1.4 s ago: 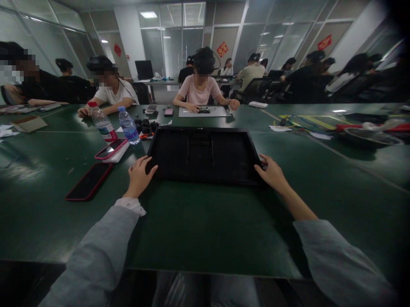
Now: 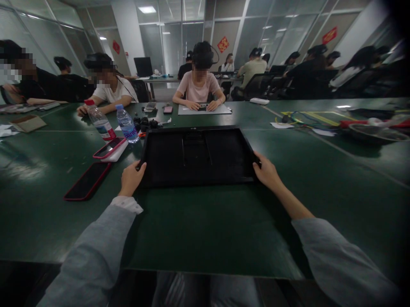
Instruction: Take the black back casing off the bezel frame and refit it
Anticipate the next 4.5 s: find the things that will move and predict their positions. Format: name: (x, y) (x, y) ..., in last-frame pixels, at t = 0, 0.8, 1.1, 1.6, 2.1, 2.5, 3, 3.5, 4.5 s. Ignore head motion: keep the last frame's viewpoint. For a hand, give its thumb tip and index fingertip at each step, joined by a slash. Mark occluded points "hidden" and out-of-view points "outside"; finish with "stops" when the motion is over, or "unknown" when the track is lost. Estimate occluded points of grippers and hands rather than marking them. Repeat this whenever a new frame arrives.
left hand: (146, 163)/(143, 162) (141, 159)/(133, 152) (154, 166)/(152, 153) (154, 166)/(149, 152) (155, 168)/(155, 158) stops
right hand: (253, 162)/(252, 151) (246, 163)/(250, 148) (233, 168)/(235, 152) (233, 168)/(241, 148) (233, 169)/(230, 155) (232, 169)/(234, 151) (232, 169)/(230, 154) (232, 169)/(230, 155) (233, 168)/(237, 151)

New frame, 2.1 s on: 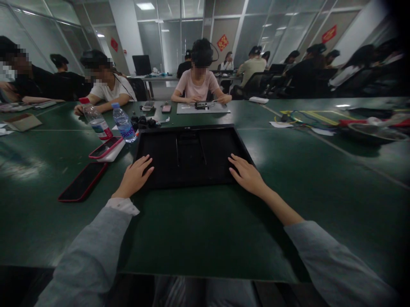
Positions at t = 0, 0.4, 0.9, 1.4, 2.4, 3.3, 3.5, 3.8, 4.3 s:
left hand: (152, 168)/(152, 158) (151, 167)/(150, 156) (151, 168)/(152, 159) (151, 168)/(152, 159) (150, 167)/(150, 158) (139, 162)/(138, 157) (139, 162)/(137, 156) (139, 162)/(138, 156) (142, 163)/(142, 157)
right hand: (231, 169)/(228, 155) (230, 169)/(233, 150) (230, 169)/(228, 153) (230, 169)/(228, 155) (231, 168)/(235, 151) (246, 163)/(247, 151) (247, 163)/(247, 151) (246, 164)/(247, 152) (248, 161)/(250, 153)

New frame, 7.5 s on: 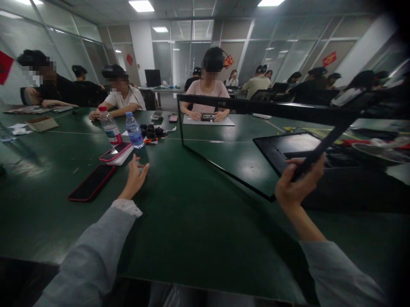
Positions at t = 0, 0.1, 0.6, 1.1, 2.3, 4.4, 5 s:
black bezel frame: hidden (235, 143) (202, 158) (196, 161) (193, 163) (194, 158) (195, 139)
left hand: (148, 165)/(137, 154) (149, 165)/(132, 152) (148, 163)/(148, 163) (149, 165)/(146, 165) (143, 170)/(143, 169) (158, 179)/(153, 175) (155, 171)/(151, 169)

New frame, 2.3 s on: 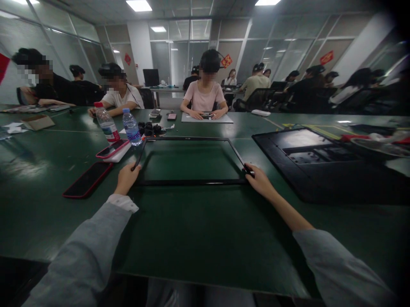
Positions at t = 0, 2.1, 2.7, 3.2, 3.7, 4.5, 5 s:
black bezel frame: (191, 159) (193, 153) (193, 133) (202, 135) (198, 139) (196, 154) (196, 154)
black back casing: (317, 159) hidden hidden hidden (198, 152) (196, 155) (196, 155)
left hand: (141, 166)/(141, 166) (155, 174)/(151, 172) (152, 166)/(148, 164) (155, 167)/(150, 164) (159, 171)/(154, 167) (168, 179)/(163, 176) (148, 162)/(144, 157)

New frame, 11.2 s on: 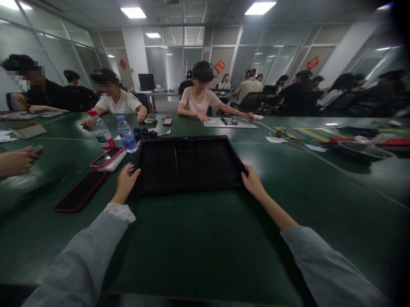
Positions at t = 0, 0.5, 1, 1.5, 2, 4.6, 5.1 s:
black bezel frame: (189, 163) (189, 163) (189, 163) (186, 166) (186, 168) (305, 159) hidden
black back casing: (189, 164) (189, 164) (189, 164) (186, 166) (186, 169) (303, 162) hidden
right hand: (241, 173)/(240, 164) (241, 173)/(240, 164) (242, 173)/(241, 164) (239, 175)/(239, 168) (236, 175)/(238, 165) (327, 174)/(366, 170) unknown

